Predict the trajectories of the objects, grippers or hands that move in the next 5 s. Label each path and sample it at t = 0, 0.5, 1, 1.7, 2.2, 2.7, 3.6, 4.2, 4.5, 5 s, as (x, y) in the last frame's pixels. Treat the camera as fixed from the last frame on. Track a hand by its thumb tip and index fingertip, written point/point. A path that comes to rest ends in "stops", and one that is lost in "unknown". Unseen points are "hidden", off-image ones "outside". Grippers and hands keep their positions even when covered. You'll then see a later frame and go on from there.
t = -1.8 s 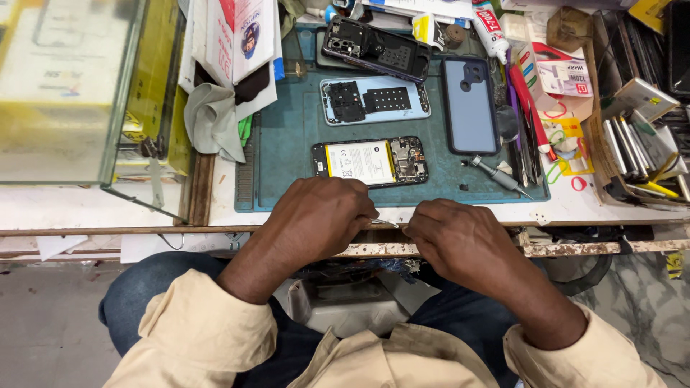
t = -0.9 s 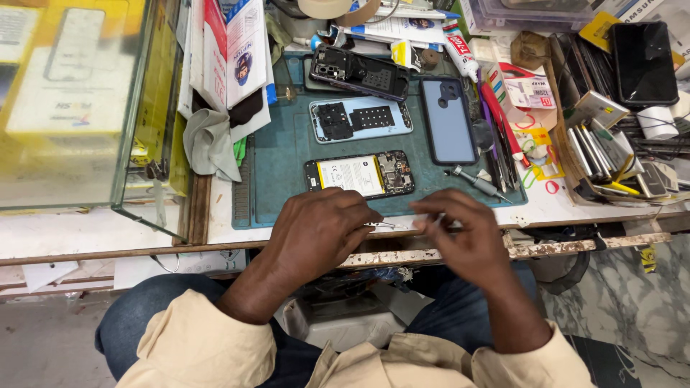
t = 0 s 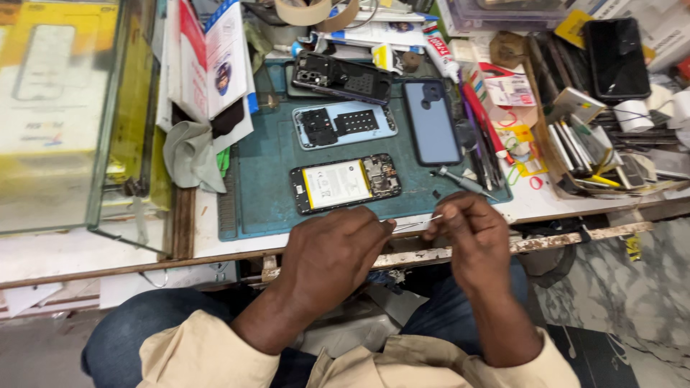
metal tweezers: (397, 226) (384, 228) (382, 233) (370, 220) (375, 228) (364, 215) (358, 227) stops
left hand: (387, 240)/(387, 229) (383, 241)/(378, 227) (379, 244)/(375, 230) (365, 229)/(358, 230) (370, 235)/(368, 230) (364, 221)/(357, 217) (354, 237)/(352, 224) stops
right hand: (449, 208)/(444, 214) (408, 240)/(408, 213) (410, 234)/(407, 226) (500, 204)/(491, 201) (454, 223)/(449, 228) (674, 116)/outside (418, 189)/(417, 183) (413, 199)/(414, 192) (413, 201)/(417, 195) (423, 196)/(427, 189)

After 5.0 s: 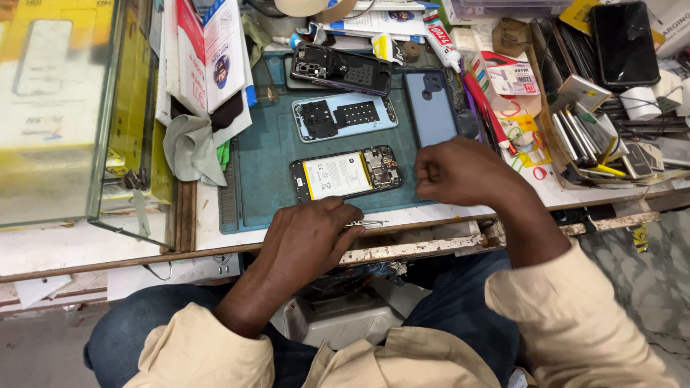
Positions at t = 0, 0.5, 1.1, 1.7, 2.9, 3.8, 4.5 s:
metal tweezers: (360, 223) (366, 226) (364, 220) (372, 221) (376, 224) stops
left hand: (359, 232)/(354, 222) (362, 234)/(358, 226) (359, 231)/(356, 225) (373, 227)/(366, 241) (374, 227)/(366, 240) (377, 230)/(366, 244) (378, 226)/(371, 248)
right hand: (426, 189)/(430, 181) (425, 211)/(423, 191) (399, 231)/(393, 218) (387, 229)/(384, 237) (398, 228)/(391, 227) (388, 234)/(387, 243) (396, 232)/(391, 238)

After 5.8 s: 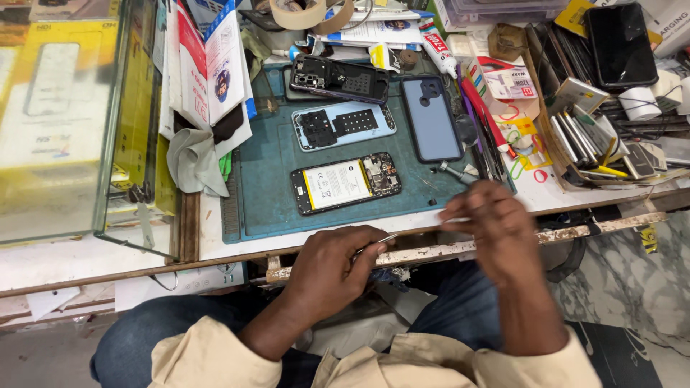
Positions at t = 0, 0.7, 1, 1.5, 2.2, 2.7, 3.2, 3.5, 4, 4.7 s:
metal tweezers: (373, 246) (364, 234) (396, 211) (437, 181) (417, 143) (398, 135) stops
opened phone with exposed battery: (346, 182) (346, 182) (346, 182) (346, 182) (345, 182) (346, 184) (329, 165) (344, 181) (327, 170) (326, 172)
long metal pry tool: hidden hidden hidden hidden hidden hidden hidden hidden (480, 161) (627, 157)
left hand: (380, 244)/(384, 241) (376, 231)/(383, 235) (380, 244)/(389, 242) (341, 209)/(328, 161) (343, 213)/(342, 158) (342, 216)/(340, 145) (343, 202)/(324, 157) (343, 197)/(336, 175) (328, 185)/(314, 163) (335, 188)/(313, 159)
right hand: (469, 199)/(462, 203) (408, 321)/(398, 300) (371, 287)/(374, 260) (439, 198)/(450, 187) (416, 159)/(422, 129) (412, 129)/(419, 114) (500, 174)/(503, 165) (490, 171)/(493, 165) (484, 183)/(496, 184) (633, 156)/(636, 156)

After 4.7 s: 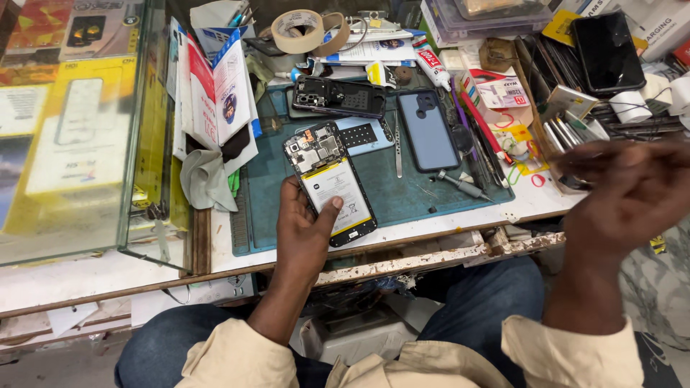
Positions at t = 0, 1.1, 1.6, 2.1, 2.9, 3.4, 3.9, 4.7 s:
opened phone with exposed battery: (330, 184) (333, 192) (339, 197) (340, 198) (351, 202) (341, 208) (342, 207) (356, 207)
long metal pry tool: (620, 160) (460, 201) (440, 225) (422, 261) (466, 209) (448, 214) (441, 236) (422, 267)
left hand: (339, 199)/(317, 173) (340, 205)/(316, 175) (346, 213)/(326, 181) (351, 218)/(336, 191) (353, 220)/(345, 188) (365, 224)/(340, 186) (350, 213)/(337, 189) (360, 228)/(348, 208)
right hand: (626, 158)/(629, 158) (416, 202)/(425, 197) (401, 212)/(412, 210) (386, 221)/(402, 221) (417, 204)/(430, 206) (408, 215)/(419, 217) (408, 226)/(420, 224) (386, 225)/(407, 229)

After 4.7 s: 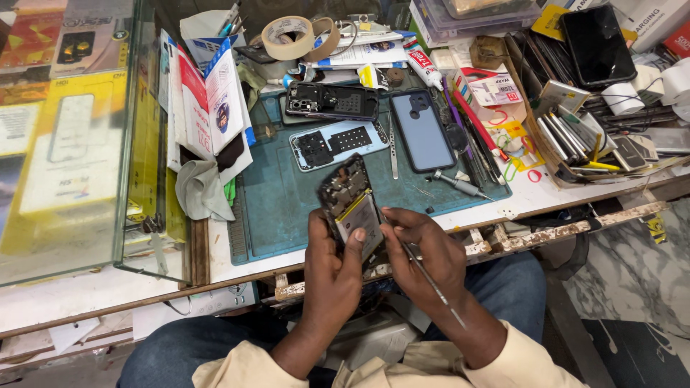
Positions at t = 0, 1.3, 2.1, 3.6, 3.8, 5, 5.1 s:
opened phone with exposed battery: (354, 210) (352, 211) (329, 207) (331, 205) (328, 208) (324, 206) (318, 206)
long metal pry tool: (423, 268) (434, 227) (461, 254) (433, 222) (433, 222) (445, 277) (446, 279)
left hand: (359, 231)/(346, 212) (350, 221)/(346, 202) (326, 215)/(317, 192) (324, 212)/(322, 185) (364, 227)/(323, 186) (358, 231)/(309, 180) (353, 227)/(304, 179)
right hand: (385, 227)/(406, 231) (403, 216)/(415, 212) (410, 235)/(419, 231) (399, 228)/(410, 230) (396, 232)/(407, 233) (392, 262)/(400, 254) (392, 264)/(402, 258)

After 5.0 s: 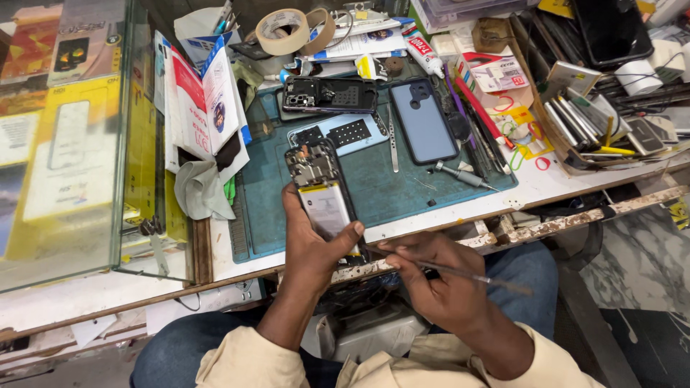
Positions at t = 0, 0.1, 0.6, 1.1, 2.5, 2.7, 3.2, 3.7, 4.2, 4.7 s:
opened phone with exposed battery: (326, 202) (320, 202) (322, 201) (331, 205) (353, 220) (351, 221) (339, 213) (335, 211) (338, 213) (330, 209)
long metal pry tool: (448, 271) (450, 273) (449, 252) (482, 227) (443, 193) (435, 187) (402, 158) (401, 196) (401, 184) (391, 178)
left hand: (361, 226)/(311, 175) (356, 222)/(305, 174) (355, 222)/(306, 176) (364, 227)/(315, 177) (388, 234)/(354, 198) (380, 231)/(354, 196) (361, 218)/(345, 184) (355, 221)/(342, 190) (361, 221)/(343, 187) (350, 214)/(340, 186)
right hand: (395, 256)/(402, 248) (395, 258)/(404, 252) (397, 250)/(403, 244) (421, 222)/(427, 217) (395, 210)/(400, 215) (389, 209)/(393, 213) (363, 197)/(362, 194) (354, 207)/(358, 201) (381, 201)/(378, 194) (362, 198)/(368, 197)

